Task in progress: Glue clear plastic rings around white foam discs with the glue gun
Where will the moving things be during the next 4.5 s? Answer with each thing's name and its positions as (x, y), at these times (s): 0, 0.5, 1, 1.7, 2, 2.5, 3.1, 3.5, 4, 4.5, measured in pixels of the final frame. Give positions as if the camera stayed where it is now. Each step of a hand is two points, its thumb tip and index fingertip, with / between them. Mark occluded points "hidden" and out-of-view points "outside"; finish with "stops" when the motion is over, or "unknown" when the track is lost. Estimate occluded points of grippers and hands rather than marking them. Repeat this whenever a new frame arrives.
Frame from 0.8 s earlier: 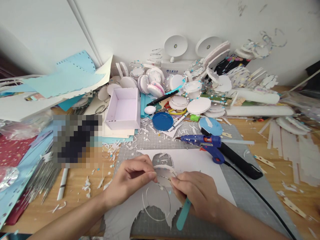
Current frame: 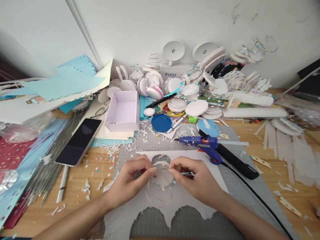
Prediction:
teal tweezers: (188, 174) (192, 168) (201, 167) (182, 154) (174, 153) (189, 162) (175, 154) (180, 155) (195, 167) (183, 168)
white foam disc with thin rings: (162, 177) (158, 173) (150, 172) (146, 169) (146, 171) (157, 182) (160, 182) stops
left hand: (156, 169)/(156, 179) (146, 157)/(147, 173) (143, 156)/(139, 172) (136, 152)/(127, 167) (137, 154)/(128, 169) (152, 169)/(144, 183) (146, 171)/(155, 167) (141, 161)/(150, 163) (144, 161)/(150, 164) (148, 173)/(158, 172)
right hand: (172, 170)/(171, 175) (173, 169)/(172, 173) (188, 152)/(179, 164) (170, 152)/(172, 152) (167, 148)/(167, 153) (180, 158)/(182, 163) (168, 149)/(167, 154) (171, 150)/(172, 154) (182, 162)/(183, 166) (173, 163)/(173, 167)

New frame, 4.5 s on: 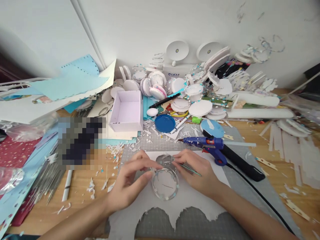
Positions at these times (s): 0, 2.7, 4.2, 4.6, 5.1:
teal tweezers: (188, 169) (207, 165) (197, 175) stops
right hand: (178, 163)/(178, 167) (195, 162)/(202, 167) (187, 174)/(194, 175) (188, 171)/(197, 176) (189, 171)/(198, 176)

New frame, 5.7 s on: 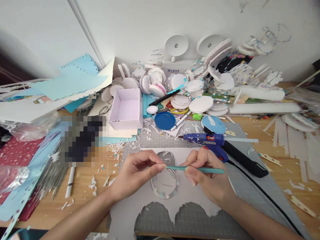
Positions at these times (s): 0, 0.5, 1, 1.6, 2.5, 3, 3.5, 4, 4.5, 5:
teal tweezers: (195, 169) (202, 167) (151, 166) (137, 181) (135, 177) (143, 187) (141, 183) (141, 179) (139, 176) (142, 194)
blue hot glue gun: (207, 140) (207, 140) (207, 140) (206, 141) (203, 146) (197, 151) (205, 149) (210, 150) (209, 147) (208, 153)
left hand: (165, 166)/(164, 171) (160, 161)/(164, 171) (152, 161)/(146, 182) (146, 154)/(142, 174) (146, 151)/(140, 174) (152, 165)/(145, 187) (147, 160)/(144, 182) (146, 157)/(145, 179) (145, 151)/(143, 174) (158, 172)/(144, 191)
right hand: (188, 167)/(196, 170) (191, 164)/(200, 169) (156, 191)/(152, 190) (208, 155)/(217, 146) (198, 153)/(201, 156) (194, 158)/(202, 164) (195, 153)/(204, 164) (196, 153)/(201, 160) (195, 153)/(202, 162) (199, 160)/(206, 170)

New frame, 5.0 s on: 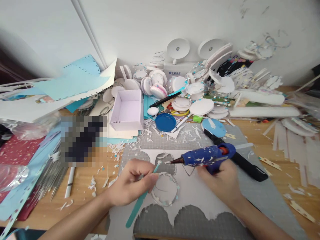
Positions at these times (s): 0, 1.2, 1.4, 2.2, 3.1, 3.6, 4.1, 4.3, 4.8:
teal tweezers: (142, 196) (144, 199) (143, 199) (130, 186) (134, 188) (136, 191) (146, 188) (150, 192) (225, 179)
blue hot glue gun: (209, 156) (202, 159) (202, 159) (237, 151) (219, 138) (223, 149) stops
left hand: (158, 174)/(144, 193) (161, 176)/(142, 191) (161, 177)/(143, 192) (145, 158)/(135, 181) (150, 158)/(143, 182) (150, 161)/(144, 186) (149, 156)/(153, 174) unknown
right hand: (199, 162)/(206, 173) (195, 165)/(198, 171) (195, 166)/(196, 169) (231, 155)/(235, 156) (212, 145)/(218, 141) (215, 162)/(224, 160) unknown

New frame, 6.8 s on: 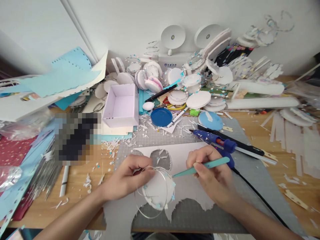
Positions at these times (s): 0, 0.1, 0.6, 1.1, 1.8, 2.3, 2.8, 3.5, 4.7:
teal tweezers: (202, 167) (201, 167) (198, 168) (198, 166) (197, 166) (197, 167) (200, 157) (190, 161) (185, 147)
white foam disc with thin rings: (158, 190) (157, 190) (158, 191) (158, 191) (157, 192) (158, 192) (157, 193) (159, 185) (161, 184)
left hand: (155, 170)/(138, 180) (155, 170)/(137, 180) (154, 171)/(138, 182) (155, 172)/(138, 182) (154, 172)/(137, 181) (155, 172)/(138, 181) (154, 171)/(137, 181) (156, 171)/(143, 180) (157, 171)/(145, 180)
right hand: (195, 162)/(197, 165) (196, 162)/(197, 164) (194, 162)/(195, 163) (193, 161)/(193, 163) (193, 159)/(194, 162) (192, 160)/(193, 163) (199, 150)/(197, 157) (182, 157)/(178, 156) (176, 149)/(177, 147)

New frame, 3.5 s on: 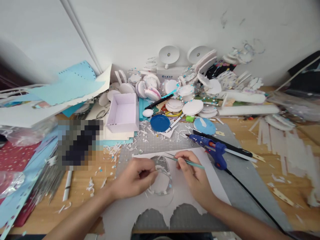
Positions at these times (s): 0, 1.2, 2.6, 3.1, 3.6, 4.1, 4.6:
teal tweezers: (187, 161) (182, 149) (187, 155) (186, 160) (186, 160) (186, 159) (154, 164)
left hand: (157, 172)/(145, 180) (158, 171)/(147, 180) (154, 156)/(160, 158) (158, 161)/(160, 162) (158, 162)/(161, 164) (158, 161)/(161, 163) (157, 163)/(158, 176)
right hand: (180, 158)/(176, 158) (174, 151)/(176, 150) (182, 156)/(185, 156) (181, 162)/(185, 161) (181, 162)/(185, 160) (181, 160)/(185, 159) (167, 184)/(163, 189)

